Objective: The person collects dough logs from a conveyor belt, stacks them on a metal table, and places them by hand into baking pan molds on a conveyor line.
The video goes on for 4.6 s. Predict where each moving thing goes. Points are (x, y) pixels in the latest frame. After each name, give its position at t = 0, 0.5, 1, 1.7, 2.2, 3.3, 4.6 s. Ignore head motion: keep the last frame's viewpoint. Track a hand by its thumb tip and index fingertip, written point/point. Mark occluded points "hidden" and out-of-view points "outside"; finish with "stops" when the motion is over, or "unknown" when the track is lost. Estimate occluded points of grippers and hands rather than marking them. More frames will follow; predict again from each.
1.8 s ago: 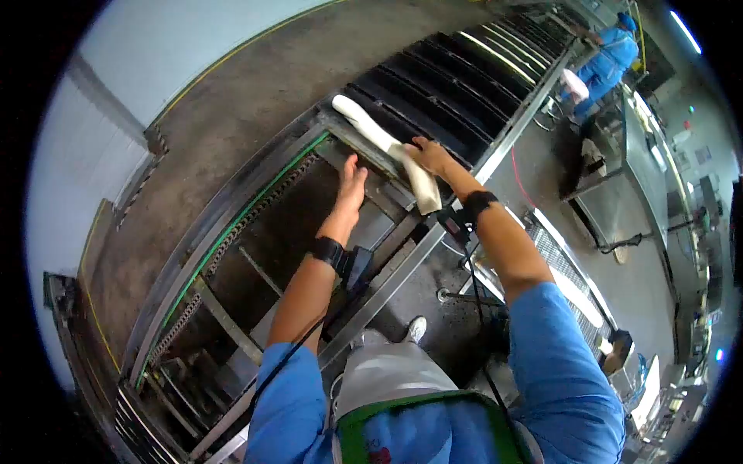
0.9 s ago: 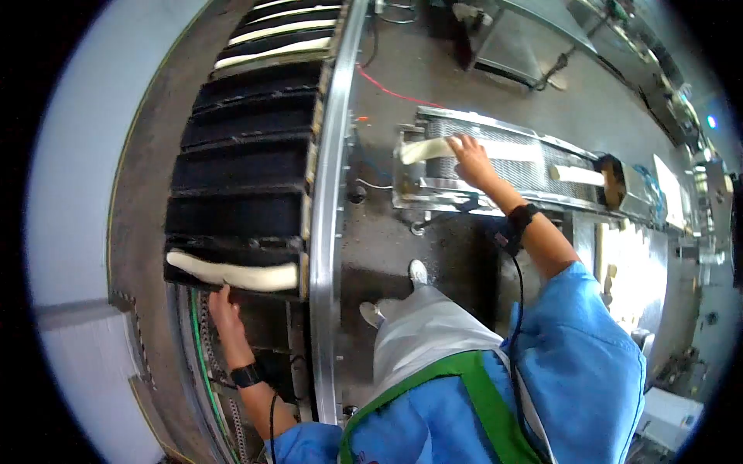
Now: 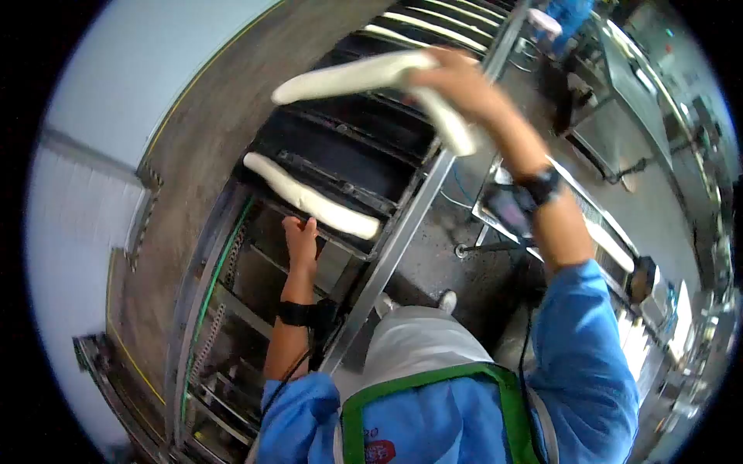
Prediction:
white dough log: (389, 72) (378, 158) stops
white dough log: (609, 246) (609, 246) (601, 234) (629, 176) (371, 130) (424, 130) (424, 130)
white dough log: hidden hidden (579, 395) (676, 253) (465, 103) stops
white dough log: hidden hidden (618, 248) (618, 248) (618, 248) (646, 157) hidden
left hand: (311, 219)/(301, 220) (374, 160)/(348, 143) (560, 206)/(570, 194) (603, 155)/(577, 126) (392, 158)/(383, 145) (418, 231)/(409, 231) (634, 201)/(629, 196)
right hand: (408, 80)/(412, 69) (536, 267)/(548, 247) (598, 390)/(597, 393) (693, 276)/(680, 264) (431, 109)/(425, 97) (691, 183)/(693, 164) (631, 360)/(638, 362)

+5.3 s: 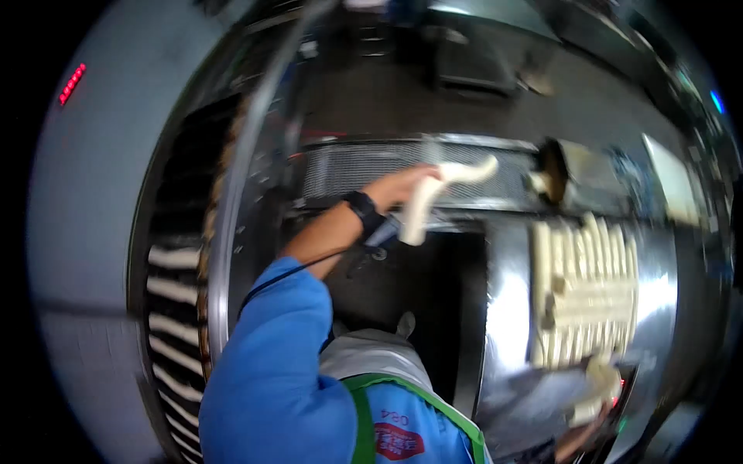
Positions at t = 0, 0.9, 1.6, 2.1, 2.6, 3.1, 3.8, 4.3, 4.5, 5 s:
white dough log: (435, 182) (175, 230) (191, 236) stops
white dough log: (592, 400) (161, 162) (206, 194) (216, 183) (215, 176) (209, 217) stops
white dough log: (604, 377) (171, 133) (148, 143) (222, 154) (221, 148) (213, 187) stops
white dough log: hidden hidden hidden hidden (385, 67) (408, 100) (226, 75) (206, 249) stops
white dough log: hidden hidden hidden hidden hidden (464, 91) (464, 91) (464, 91) (464, 91) (347, 23)
left hand: (441, 175)/(446, 180) (186, 222)/(181, 220) (207, 199)/(190, 195) (222, 178)/(205, 175) (236, 162)/(224, 154) (258, 123)/(258, 121) (234, 191)/(221, 185) (237, 211)/(227, 199) (230, 231)/(221, 227) (242, 162)/(239, 158)
right hand: (597, 409)/(602, 395) (179, 130)/(184, 135) (136, 128)/(134, 134) (225, 148)/(229, 150) (241, 138)/(231, 133) (430, 106)/(426, 92) (214, 67)/(216, 69) (325, 127)/(319, 115) (420, 116)/(413, 106) (356, 2)/outside

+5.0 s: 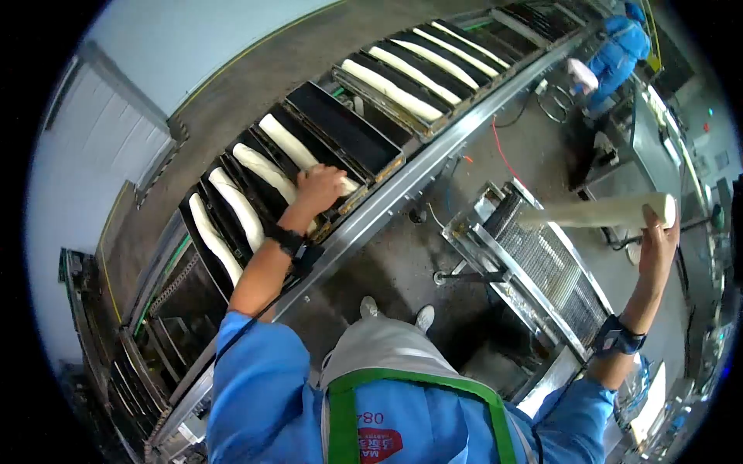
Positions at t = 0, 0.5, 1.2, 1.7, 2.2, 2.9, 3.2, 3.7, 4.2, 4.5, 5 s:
white dough log: (615, 211) (401, 88) (401, 88) (401, 88) (401, 88) (401, 88) (401, 88) (401, 88) (401, 88) (401, 88) hidden
white dough log: hidden hidden (616, 295) (616, 295) (614, 288) (601, 244) (630, 205) (566, 43) (502, 56) stops
white dough log: hidden hidden hidden (571, 410) (571, 410) (583, 416) (600, 417) (672, 271) (605, 41) (514, 55) (514, 55)
left hand: (340, 187)/(342, 174) (346, 181)/(344, 181) (481, 144)/(476, 143) (591, 267)/(603, 258) (583, 257)/(597, 250) (592, 242)/(586, 242) (625, 202)/(623, 210) (559, 34)/(553, 32) (496, 69)/(493, 64) (505, 69)/(501, 67) (545, 84)/(542, 80)
right hand: (652, 210)/(655, 193) (405, 158)/(407, 133) (564, 301)/(567, 297) (581, 415)/(585, 422) (593, 400)/(601, 409) (586, 404)/(591, 411) (615, 409)/(618, 407) (680, 288)/(689, 284) (619, 47)/(613, 39) (563, 55)/(561, 48) (606, 277)/(615, 275)

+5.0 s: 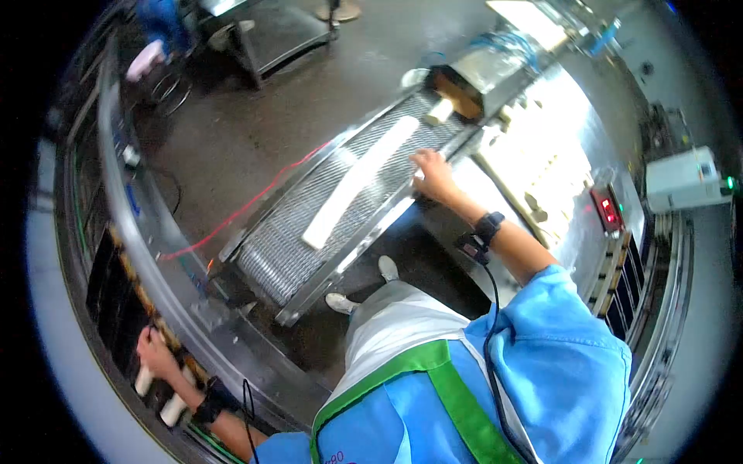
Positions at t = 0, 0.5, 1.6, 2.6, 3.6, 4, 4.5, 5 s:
white dough log: (360, 180) (350, 181) (169, 404) (167, 430) (167, 430) hidden hidden hidden
white dough log: hidden (542, 188) (493, 89) (160, 388) (218, 405) hidden hidden hidden
white dough log: hidden (558, 178) (554, 54) (140, 358) (180, 384) (180, 384) hidden hidden
white dough log: (439, 111) (439, 111) (439, 111) (439, 111) (439, 111) (225, 169) (435, 169) (429, 198)
left hand: (151, 331)/(145, 330) (316, 235)/(303, 223) (165, 389)/(168, 381) (171, 373)/(172, 373) (203, 408)/(193, 410) (146, 374)/(145, 375) (352, 168)/(361, 145) (416, 157)/(427, 141)
right hand: (416, 179)/(411, 158) (538, 181)/(553, 177) (470, 98)/(462, 79) (158, 341)/(150, 346) (205, 212)/(195, 212) (182, 155)/(177, 139) (492, 183)/(503, 176) (490, 230)/(504, 216)

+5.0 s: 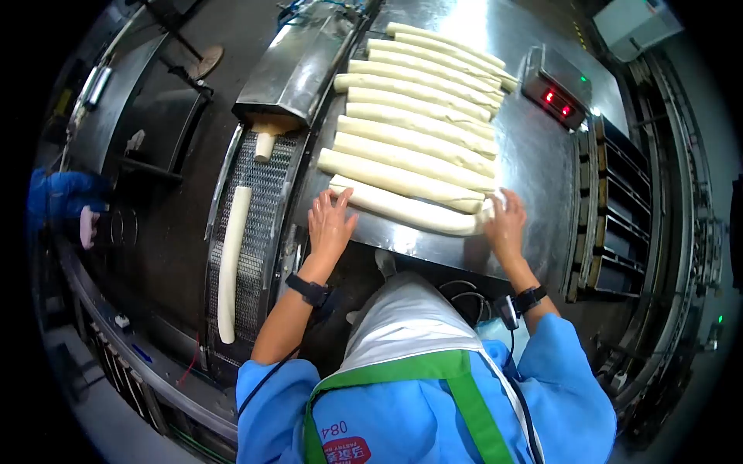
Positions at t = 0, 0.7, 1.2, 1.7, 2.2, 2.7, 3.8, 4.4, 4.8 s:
white dough log: (404, 209) (387, 193) (432, 39) (466, 107) (435, 129) (435, 129) (468, 89) (461, 75) (314, 63)
white dough log: (232, 264) (240, 272) (381, 74) (415, 98) stops
white dough log: (401, 181) (401, 181) (434, 78) (445, 118) stops
white dough log: (265, 145) (265, 145) (265, 145) (265, 145) (265, 145) (218, 224) (207, 268) (198, 311) (136, 334)
left hand: (353, 217)/(348, 191) (222, 270)/(223, 252) (353, 41)/(358, 33) (257, 191)/(240, 175) (186, 424)/(193, 428) (236, 458)/(244, 459) (175, 268)/(185, 255) (152, 325)/(159, 307) (107, 374)/(107, 355)
right hand: (492, 221)/(498, 196) (414, 205)/(406, 174) (445, 37)/outside (449, 122)/(458, 109) (275, 201)/(249, 191) (201, 305)/(193, 305) (445, 121)/(469, 104) (484, 61)/(473, 62) (350, 23)/(349, 28)

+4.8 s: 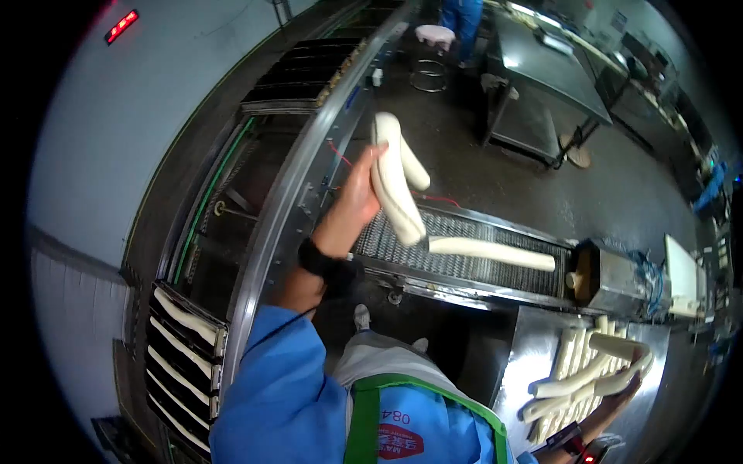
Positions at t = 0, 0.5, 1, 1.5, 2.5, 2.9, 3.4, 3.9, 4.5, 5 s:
white dough log: (627, 360) (585, 305) (437, 104) outside (282, 137) (278, 133) (262, 143) (247, 154) stops
white dough log: (577, 377) hidden hidden hidden hidden hidden (588, 352) (570, 381) (568, 358) (389, 86)
white dough log: (395, 174) (282, 101) (234, 179) stops
white dough log: (490, 251) (490, 251) (481, 250) (312, 81) (271, 167) (252, 152) (239, 165) (227, 177) stops
white dough log: hidden (572, 281) (572, 281) (572, 281) (572, 281) (572, 281) (487, 218) (444, 176) (287, 127) (271, 137)
left hand: (382, 144)/(396, 144) (302, 84)/(310, 88) (416, 229)/(415, 220) (276, 64)/(283, 63) (294, 142)/(288, 144) (299, 155)/(303, 149) (454, 211)/(463, 194) (448, 172)/(452, 175) (284, 123)/(280, 121) (255, 126)/(258, 115)
right hand: (640, 364)/(635, 353) (598, 303)/(592, 301) (516, 124)/(511, 129) outside (296, 129)/(294, 131) (322, 130)/(321, 125) (559, 336)/(573, 345) (572, 397)/(569, 391) (583, 311)/(582, 312) (364, 80)/(374, 74)

